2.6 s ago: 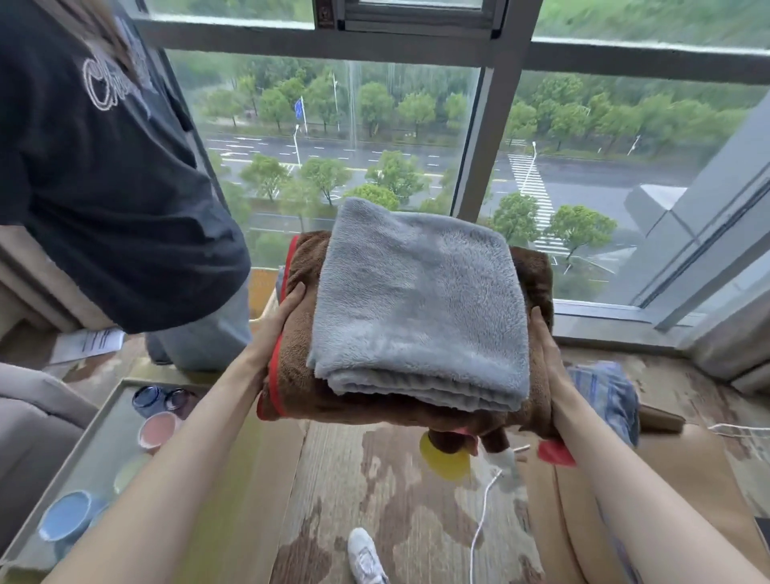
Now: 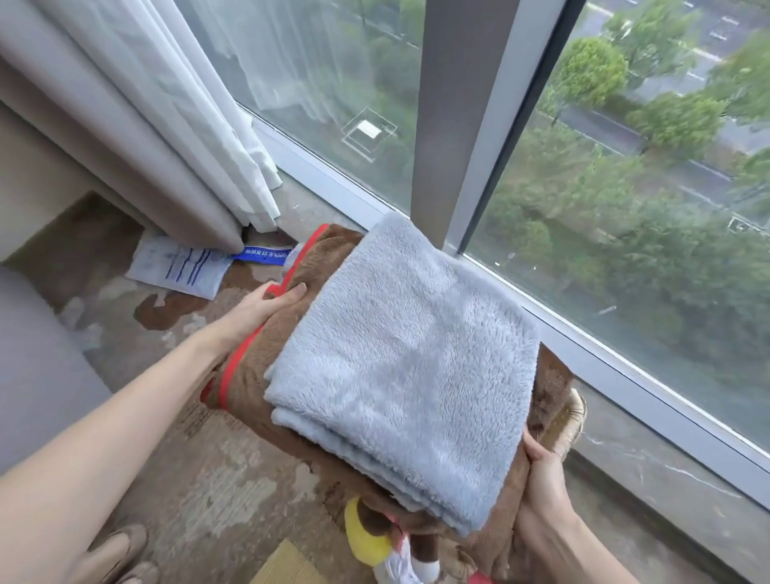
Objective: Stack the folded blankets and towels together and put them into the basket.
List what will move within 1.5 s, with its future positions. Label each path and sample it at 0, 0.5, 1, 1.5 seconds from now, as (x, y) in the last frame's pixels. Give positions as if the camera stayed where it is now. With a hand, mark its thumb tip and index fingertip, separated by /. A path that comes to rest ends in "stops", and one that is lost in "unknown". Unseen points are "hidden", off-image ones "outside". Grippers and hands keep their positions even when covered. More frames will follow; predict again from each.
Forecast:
stack of folded gray and brown blankets and towels: (403, 373) (438, 389) (431, 388) (416, 389)
left hand: (309, 286)/(311, 290) (361, 326)/(366, 311) (408, 351)/(411, 322) (411, 366)/(419, 340)
right hand: (511, 426)/(497, 411) (515, 430)/(494, 435) (480, 403)/(491, 383) (427, 382)/(442, 355)

